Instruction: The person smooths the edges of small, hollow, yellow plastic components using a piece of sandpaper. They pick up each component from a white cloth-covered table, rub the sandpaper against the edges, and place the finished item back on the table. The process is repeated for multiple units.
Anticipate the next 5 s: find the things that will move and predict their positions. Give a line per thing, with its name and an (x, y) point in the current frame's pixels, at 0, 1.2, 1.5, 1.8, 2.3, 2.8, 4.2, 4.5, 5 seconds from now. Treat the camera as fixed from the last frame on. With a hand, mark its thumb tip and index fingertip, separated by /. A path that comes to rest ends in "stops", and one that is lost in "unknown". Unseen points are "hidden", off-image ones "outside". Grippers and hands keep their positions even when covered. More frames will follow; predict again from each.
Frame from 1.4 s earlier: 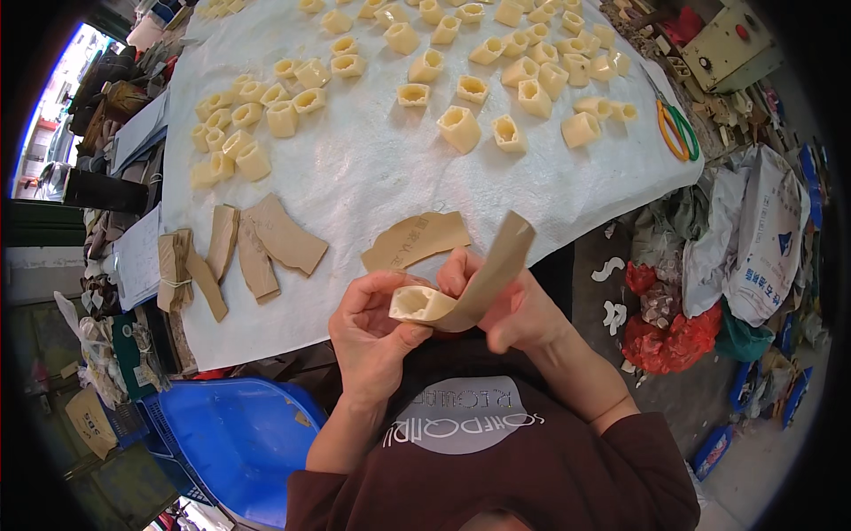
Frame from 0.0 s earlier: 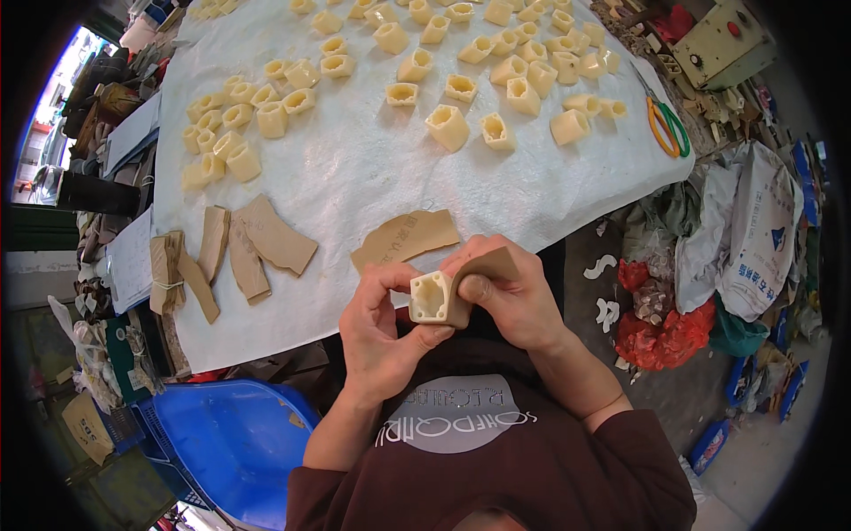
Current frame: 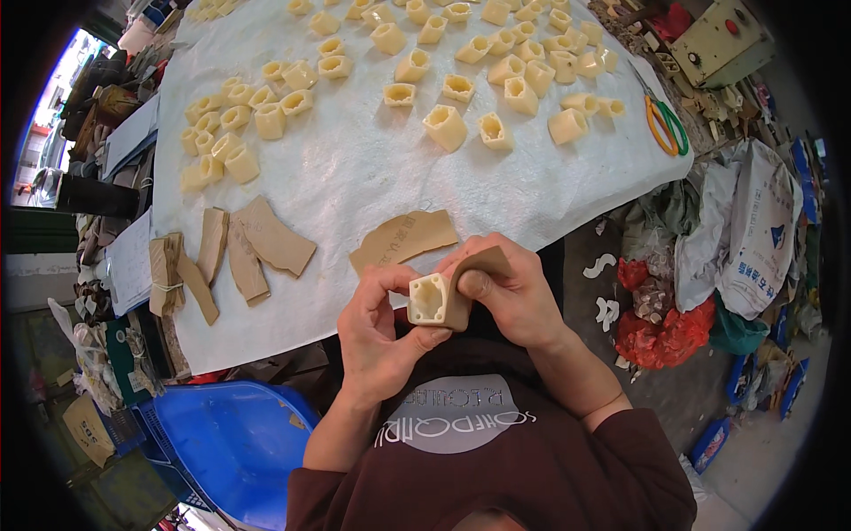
hollow yellow plastic component: (429, 300) (429, 300) (423, 284) (419, 281) (414, 298) (413, 299) (423, 291) stops
brown sandpaper-like strip: (465, 276) (458, 287) (454, 280) (439, 290) (421, 291) (418, 294) (426, 288) stops
left hand: (454, 330)/(420, 280) (449, 324)/(423, 277) (457, 309)/(412, 253) (450, 306)/(404, 254) (449, 312)/(411, 257) (449, 314)/(408, 272) (459, 308)/(417, 269) (458, 308)/(423, 261) (447, 300)/(421, 253)
right hand: (456, 286)/(457, 270) (459, 286)/(463, 281) (449, 284)/(461, 267) (444, 288)/(454, 276) (428, 320)/(445, 297) (425, 320)/(447, 298) (443, 313)/(456, 299) (442, 316)/(457, 303) (439, 309)/(451, 308)

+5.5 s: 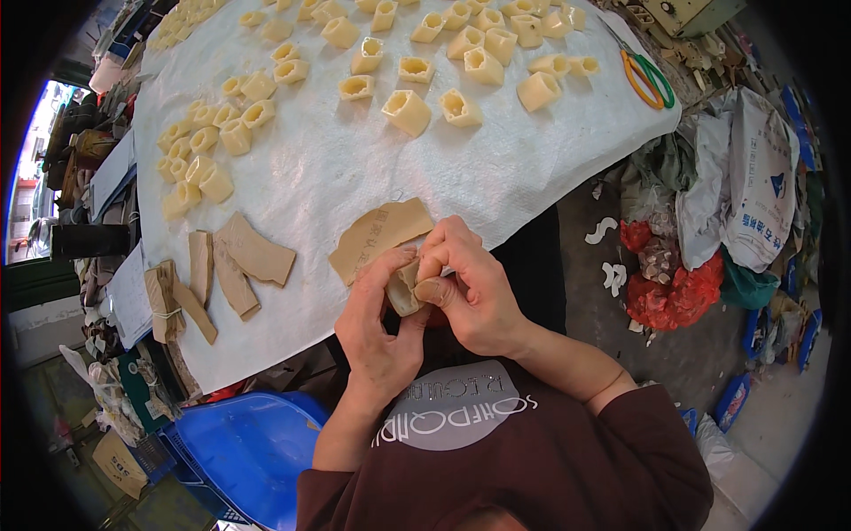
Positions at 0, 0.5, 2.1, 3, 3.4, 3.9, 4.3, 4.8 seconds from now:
hollow yellow plastic component: (407, 288) (410, 287) (408, 287) (416, 298) (423, 305) (410, 295) (418, 289) (408, 282)
brown sandpaper-like strip: (408, 284) (411, 287) (408, 287) (416, 298) (423, 305) (410, 291) (418, 289) (408, 282)
left hand: (430, 297)/(402, 253) (441, 299)/(399, 266) (440, 298)/(400, 265) (452, 307)/(398, 281) (464, 323)/(402, 288) (447, 288)/(390, 283) (447, 280)/(402, 286) (442, 279)/(391, 281)
right hand: (417, 290)/(429, 285) (428, 304)/(443, 279) (420, 296)/(437, 285) (441, 285)/(434, 270) (454, 290)/(407, 255) (445, 270)/(416, 241) (439, 278)/(414, 259) (416, 311)/(403, 243)

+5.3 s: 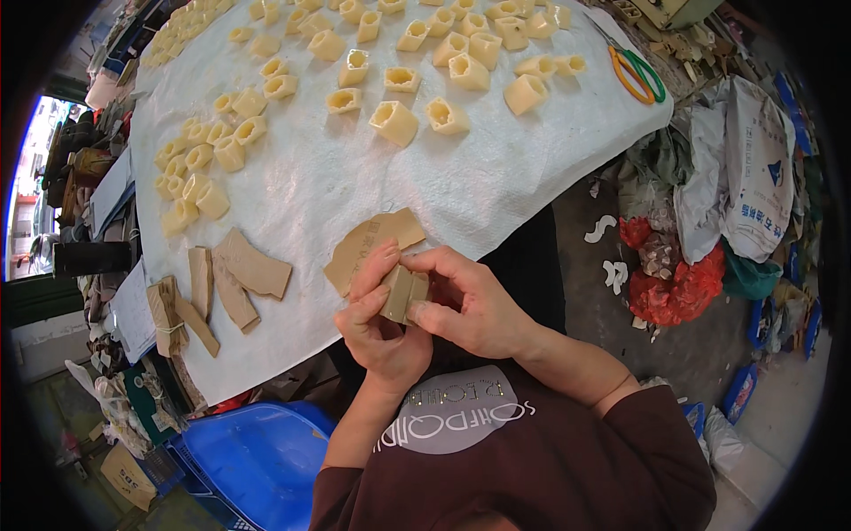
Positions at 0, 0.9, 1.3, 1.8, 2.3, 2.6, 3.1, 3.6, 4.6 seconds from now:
hollow yellow plastic component: (404, 295) (408, 292) (404, 287) (413, 290) (416, 293) (408, 300) (412, 310) (414, 302) (402, 261)
brown sandpaper-like strip: (404, 295) (404, 292) (397, 287) (416, 293) (419, 296) (409, 299) (414, 311) (424, 312) (415, 264)
left hand: (431, 290)/(383, 293) (422, 323)/(386, 261) (406, 321)/(387, 245) (415, 336)/(401, 241) (412, 311)/(430, 260) (411, 309)/(431, 271) (393, 289)/(413, 252) (364, 278)/(414, 239) (400, 285)/(388, 227)
right hand: (416, 309)/(399, 269) (429, 294)/(405, 258) (458, 262)/(410, 238) (418, 312)/(394, 275) (434, 285)/(406, 274) (421, 310)/(402, 281) (420, 327)/(405, 283) (421, 309)/(408, 280) (422, 288)/(415, 239)

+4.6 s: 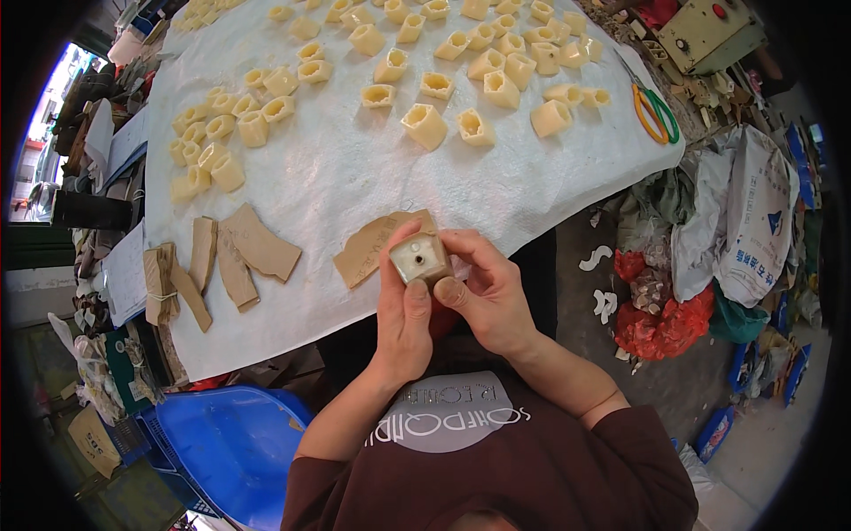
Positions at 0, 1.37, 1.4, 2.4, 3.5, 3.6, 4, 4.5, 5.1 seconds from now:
hollow yellow plastic component: (419, 259) (421, 270) (421, 270) (449, 316) (451, 299) (447, 293) (432, 285) (240, 401) hidden
brown sandpaper-like strip: (431, 264) (428, 269) (429, 269) (439, 308) (448, 292) (447, 285) (433, 279) (240, 401) hidden
left hand: (416, 281)/(408, 224) (409, 277)/(418, 242) (410, 276)/(419, 242) (441, 305)/(452, 274) (422, 263)/(454, 253) (420, 256)/(449, 250) (406, 261)/(432, 253) (239, 396)/(234, 392) (219, 373)/(202, 368)
right hand: (435, 287)/(433, 240) (431, 288)/(432, 250) (431, 288)/(433, 249) (445, 287)/(432, 295) (449, 273)/(419, 271) (460, 270)/(421, 263) (444, 275)/(410, 258) (387, 283)/(390, 265) (381, 256)/(382, 248)

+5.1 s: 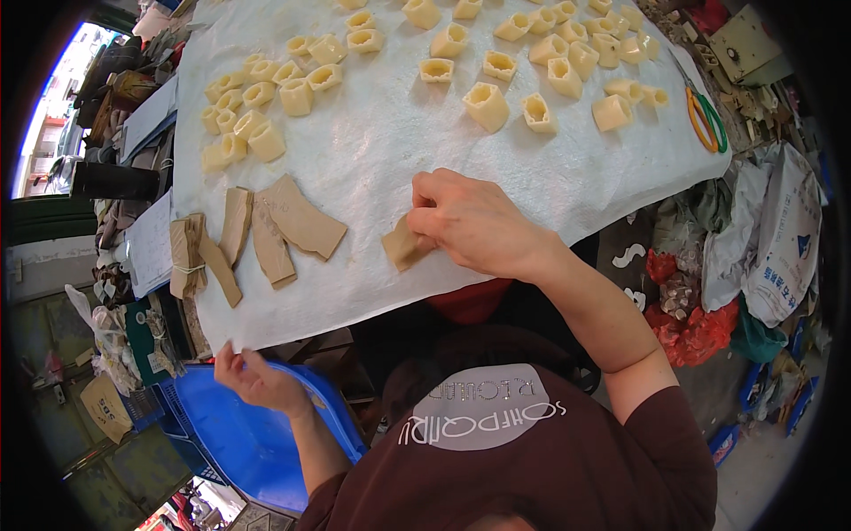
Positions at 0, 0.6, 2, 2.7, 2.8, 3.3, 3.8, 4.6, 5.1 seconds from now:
hollow yellow plastic component: (485, 106) (485, 106) (435, 278) (445, 301) (446, 301) (452, 300) (466, 298) (438, 262) (454, 296)
brown sandpaper-like strip with print: (420, 235) (636, 168) (498, 296) (492, 300) (492, 300) (500, 287) (510, 282) (484, 241) (527, 262)
left hand: (245, 350)/(228, 344) (421, 220)/(432, 196) (445, 313)/(441, 242) (452, 334)/(463, 271) (453, 332)/(466, 272) (460, 328)/(471, 268) (467, 323)/(477, 270) (462, 287)/(445, 259) (471, 327)/(449, 301)
right hand: (432, 238)/(434, 230) (645, 165)/(658, 149) (499, 303)/(507, 284) (481, 313)/(490, 291) (483, 313)/(492, 291) (489, 299)/(502, 283) (499, 296)/(506, 276) (455, 367)/(463, 329) (514, 290)/(510, 270)

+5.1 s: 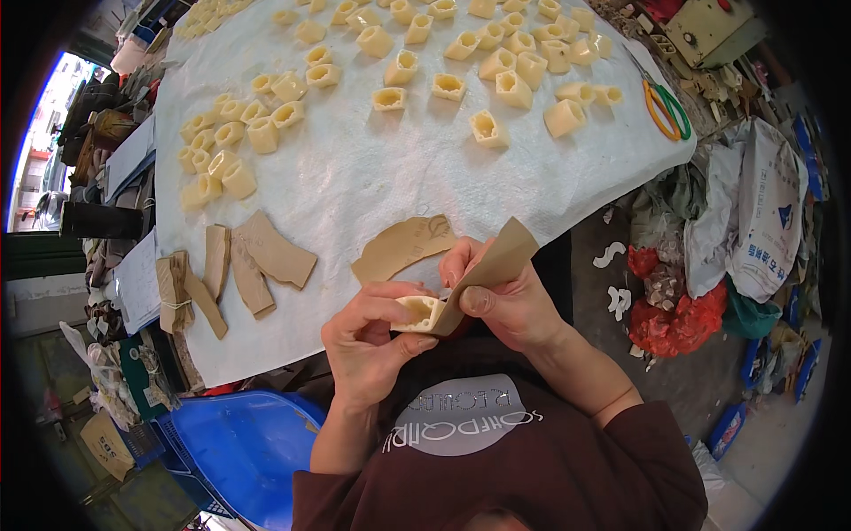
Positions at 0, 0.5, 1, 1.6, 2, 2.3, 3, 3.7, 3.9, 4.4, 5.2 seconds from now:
hollow yellow plastic component: (416, 313) (426, 319) (429, 291) (436, 302) (432, 287) (436, 304) (430, 283) (438, 296) (438, 296) (441, 294) (449, 309)
brown sandpaper-like strip with print: (481, 275) (478, 282) (480, 272) (474, 272) (467, 278) (470, 286) (456, 284) (445, 289) (442, 290) (442, 294) (449, 309)
left hand: (435, 341)/(411, 319) (444, 346)/(428, 327) (454, 316)/(427, 303) (454, 332)/(431, 304) (449, 309)/(414, 272) (453, 328)/(427, 284) (469, 301)/(414, 240) (465, 313)/(439, 262) (461, 311)/(438, 265) (466, 310)/(435, 273) (484, 330)/(435, 291)
right hand: (468, 304)/(467, 284) (459, 302)/(454, 288) (458, 302)/(455, 270) (458, 291)/(470, 276) (475, 280)/(478, 269) (473, 291)/(473, 278) (464, 278)/(480, 263) (454, 319)/(472, 299) (450, 322)/(473, 300) (463, 309)/(478, 291) (482, 302)/(443, 256)

